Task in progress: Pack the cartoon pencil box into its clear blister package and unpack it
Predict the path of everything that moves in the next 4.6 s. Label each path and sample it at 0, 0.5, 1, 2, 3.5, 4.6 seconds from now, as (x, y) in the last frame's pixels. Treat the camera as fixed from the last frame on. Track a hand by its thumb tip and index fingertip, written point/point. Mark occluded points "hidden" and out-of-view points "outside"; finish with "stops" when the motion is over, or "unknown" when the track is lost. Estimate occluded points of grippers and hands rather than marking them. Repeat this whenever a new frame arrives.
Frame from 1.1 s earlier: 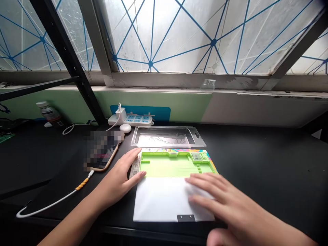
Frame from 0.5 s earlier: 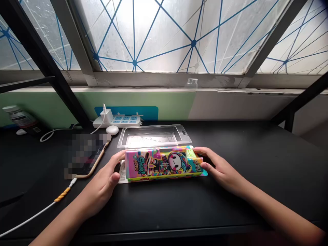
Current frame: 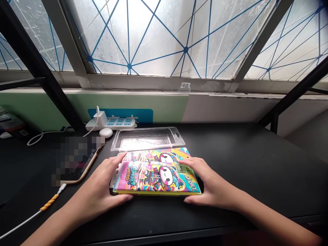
cartoon pencil box: (156, 178) (147, 136) (150, 138) (145, 139) (143, 155) (155, 164)
clear plastic blister shell: (148, 139) (148, 139) (148, 139) (143, 137) (147, 151) (155, 160)
printed cartoon backing card: (154, 159) (154, 159) (154, 159) (162, 173) (203, 153) (203, 161)
left hand: (127, 190)/(126, 153) (131, 143)/(126, 126) (138, 145)/(136, 133) (140, 145)/(141, 136) (144, 161)/(147, 147) (122, 130)/(132, 131)
right hand: (188, 200)/(179, 163) (166, 143)/(164, 130) (164, 150)/(160, 143) (159, 164)/(165, 160) (185, 145)/(192, 146) (186, 157)/(186, 151)

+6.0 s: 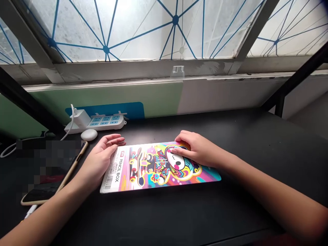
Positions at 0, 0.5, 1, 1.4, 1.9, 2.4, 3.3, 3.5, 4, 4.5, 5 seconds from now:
cartoon pencil box: hidden hidden (139, 149) (146, 156) (150, 151) (147, 152) hidden hidden hidden (137, 153) (134, 149)
clear plastic blister shell: hidden hidden (97, 163) (133, 165) (134, 159) (129, 162) hidden hidden hidden (121, 161) (118, 155)
printed cartoon backing card: (159, 166) (149, 156) (117, 164) (137, 177) (143, 150) (135, 150) (133, 159) (134, 160) (154, 155) (197, 149) (219, 147)
left hand: (121, 143)/(120, 137) (115, 137)/(114, 132) (100, 136)/(114, 133) (128, 172)/(135, 145) (130, 162)/(129, 134) (123, 158)/(120, 152) (136, 175)/(135, 141) (136, 174)/(134, 141) (135, 176)/(134, 141) (136, 171)/(136, 145) (129, 159)/(136, 143)
right hand: (171, 150)/(178, 148) (174, 142)/(180, 136) (173, 152)/(177, 154) (163, 171)/(164, 161) (170, 162)/(168, 135) (173, 152)/(169, 145) (160, 184)/(150, 155) (168, 181)/(154, 155) (150, 186)/(139, 153) (183, 167)/(176, 147) (207, 147)/(186, 140)

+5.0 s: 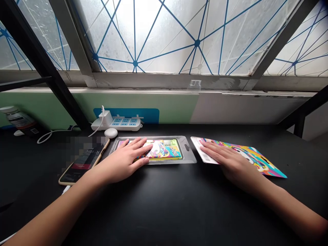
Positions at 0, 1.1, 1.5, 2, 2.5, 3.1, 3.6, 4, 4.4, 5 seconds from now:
cartoon pencil box: (153, 150) (160, 145) (159, 145) (158, 144) (160, 190) (165, 182) (163, 177) (168, 183) (159, 182) (159, 177)
clear plastic blister shell: (155, 151) (162, 145) (157, 151) stops
printed cartoon backing card: (237, 157) (166, 173) (163, 176) stops
left hand: (149, 159)/(154, 146) (153, 151)/(158, 142) (145, 149)/(144, 137) (144, 147)/(143, 133) (123, 196)/(140, 189) (133, 197)/(128, 160) (133, 190)/(126, 163) (132, 187)/(133, 185) (134, 196)/(128, 162) (139, 198)/(135, 164)
right hand: (221, 157)/(202, 148) (139, 188)/(141, 187) (171, 150)/(172, 139) (172, 151)/(172, 137) (204, 194)/(187, 193) (194, 185)/(188, 170) (196, 183)/(190, 162) (196, 167)/(192, 163) (168, 171)/(170, 166) (162, 159)/(163, 160)

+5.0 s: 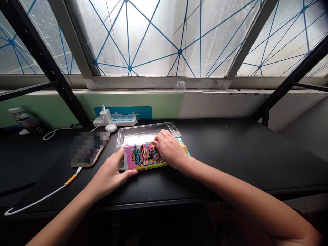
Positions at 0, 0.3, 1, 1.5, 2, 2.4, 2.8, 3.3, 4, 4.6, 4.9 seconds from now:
cartoon pencil box: (151, 156) (151, 163) (155, 157) (153, 143) (148, 133) (151, 133) (148, 130) (149, 131) (147, 141) (148, 142) (148, 144)
clear plastic blister shell: (148, 133) (148, 133) (148, 133) (148, 133) (148, 133) (148, 133) (148, 127) (149, 128) (149, 136) stops
printed cartoon backing card: (152, 150) (152, 150) (152, 150) (152, 150) (152, 150) (151, 149) (162, 156) (163, 163) (192, 139) (195, 140) (190, 144)
left hand: (137, 169)/(133, 148) (120, 165)/(129, 150) (114, 160)/(123, 147) (132, 154)/(126, 130) (133, 140)/(130, 128) (146, 138)/(143, 127) (147, 137)/(147, 127) (146, 135)/(147, 131) (150, 142)/(150, 135) (150, 145)/(151, 136) (156, 146)/(157, 137)
right hand: (153, 142)/(154, 144) (164, 174)/(165, 170) (186, 154)/(180, 144) (182, 147)/(179, 131) (168, 135)/(165, 127) (161, 153)/(156, 145) (159, 168)/(156, 160) (161, 155)/(166, 150) (177, 132)/(179, 134) (182, 134)/(186, 135) (172, 136)/(177, 139)

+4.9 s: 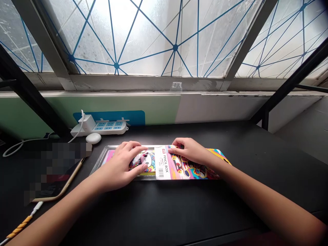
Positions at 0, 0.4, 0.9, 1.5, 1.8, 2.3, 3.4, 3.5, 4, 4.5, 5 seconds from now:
cartoon pencil box: (137, 162) (144, 165) (127, 165) (136, 161) (140, 160) (147, 157) hidden hidden hidden hidden (141, 153)
clear plastic blister shell: (134, 163) (143, 167) (113, 167) (130, 163) (137, 162) (146, 160) hidden hidden hidden hidden (141, 155)
printed cartoon backing card: (192, 163) (196, 163) (176, 162) (162, 160) (160, 160) (146, 170) (145, 156) (147, 157) (143, 153) (163, 152) (188, 150)
left hand: (147, 165)/(150, 151) (126, 135)/(133, 137) (105, 135)/(122, 132) (124, 149)/(127, 135) (126, 143)/(123, 134) (136, 162)/(139, 145) (139, 168)/(142, 162) (142, 171)/(144, 161) (144, 172)/(142, 143) (142, 168)/(141, 141) (140, 163)/(140, 143)
right hand: (168, 149)/(174, 151) (175, 151)/(181, 151) (150, 157)/(155, 150) (171, 149)/(172, 146) (169, 150)/(172, 146) (163, 164)/(163, 166) (167, 162)/(160, 155) (163, 169)/(156, 156) (157, 179)/(149, 153) (149, 174)/(145, 151) (181, 157)/(168, 149)

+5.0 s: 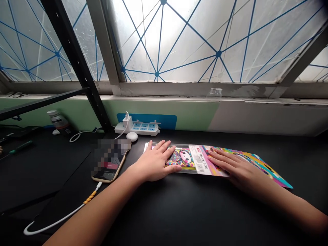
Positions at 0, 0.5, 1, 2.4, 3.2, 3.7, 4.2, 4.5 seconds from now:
cartoon pencil box: (179, 158) (182, 155) (180, 157) (178, 153) (194, 199) (194, 193) (194, 195) (195, 192)
clear plastic blister shell: (179, 160) (184, 156) (183, 159) (188, 161) stops
printed cartoon backing card: (236, 164) (253, 166) (185, 196) (183, 187) stops
left hand: (182, 168)/(176, 148) (177, 159)/(173, 146) (171, 159)/(163, 142) (166, 153)/(165, 139) (162, 209)/(159, 171) (161, 206)/(150, 165) (160, 200)/(158, 174) (164, 197)/(159, 183)
right hand: (222, 170)/(208, 158) (268, 186)/(252, 168) (161, 227)/(155, 189) (188, 158)/(193, 148) (231, 233)/(222, 193) (230, 162)/(224, 162) (245, 220)/(232, 188) (236, 187)/(226, 176)

